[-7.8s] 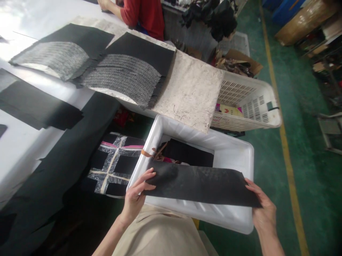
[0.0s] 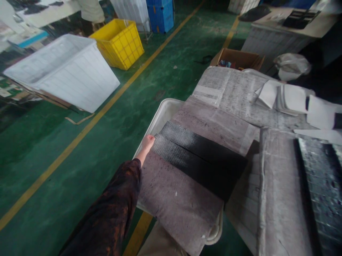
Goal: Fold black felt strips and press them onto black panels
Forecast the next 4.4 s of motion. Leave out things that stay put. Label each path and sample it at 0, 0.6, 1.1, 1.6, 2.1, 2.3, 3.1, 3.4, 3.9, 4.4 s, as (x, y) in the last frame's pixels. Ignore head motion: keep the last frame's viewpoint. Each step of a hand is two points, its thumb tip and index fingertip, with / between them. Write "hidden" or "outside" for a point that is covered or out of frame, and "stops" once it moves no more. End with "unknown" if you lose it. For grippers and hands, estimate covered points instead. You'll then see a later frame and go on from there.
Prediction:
black felt strip with glue coating: (191, 166) (189, 166) (188, 165) (188, 163) (183, 161) (182, 161) (180, 164) (180, 165) (182, 165) (198, 146)
left hand: (155, 136)/(153, 139) (153, 135)/(151, 139) (152, 137)/(152, 140) (157, 141)/(155, 142) (156, 144)/(156, 144) (156, 145)/(155, 144) (150, 157)/(147, 157) (147, 157)/(142, 158) (151, 146)/(147, 145) (160, 133)/(160, 129)

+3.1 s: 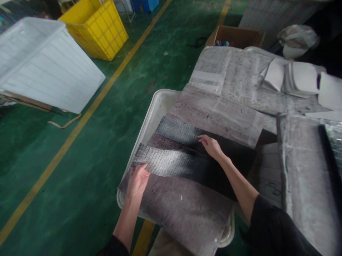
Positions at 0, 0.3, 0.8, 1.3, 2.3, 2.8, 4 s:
black felt strip with glue coating: (184, 168) (184, 168) (187, 169) (203, 144) (199, 141) (202, 143) (198, 150)
second black felt strip with glue coating: (202, 141) (202, 141) (202, 141) hidden hidden (202, 133) (201, 133)
left hand: (147, 164)/(142, 165) (143, 165)/(137, 166) (146, 150)/(142, 150) (156, 133)/(155, 128) (155, 129)/(155, 127) (178, 157)/(178, 157) (162, 135)/(170, 130)
right hand: (203, 142)/(197, 138) (198, 168)/(194, 153) (216, 175)/(213, 166) (220, 145)/(220, 140) (208, 143)/(211, 133) (207, 147)/(206, 136) (200, 152)/(201, 141)

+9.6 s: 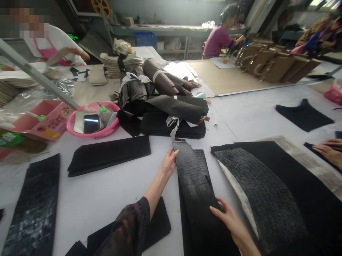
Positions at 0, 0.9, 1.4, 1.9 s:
black felt strip with glue coating: (200, 201) (199, 194) (196, 187) (195, 189)
left hand: (179, 151)/(177, 147) (182, 155)/(177, 151) (173, 133)/(172, 137) (169, 122)/(165, 121)

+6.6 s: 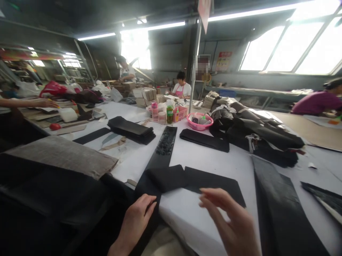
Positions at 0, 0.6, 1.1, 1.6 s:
folded black felt strip: (162, 180) (163, 180) (159, 179) (160, 168)
left hand: (154, 203)/(157, 202) (148, 190)/(154, 186) (149, 187)/(155, 182) (152, 177)/(158, 170)
right hand: (205, 205)/(203, 196) (177, 176)/(181, 169) (163, 177)/(163, 166) (167, 172)/(166, 175)

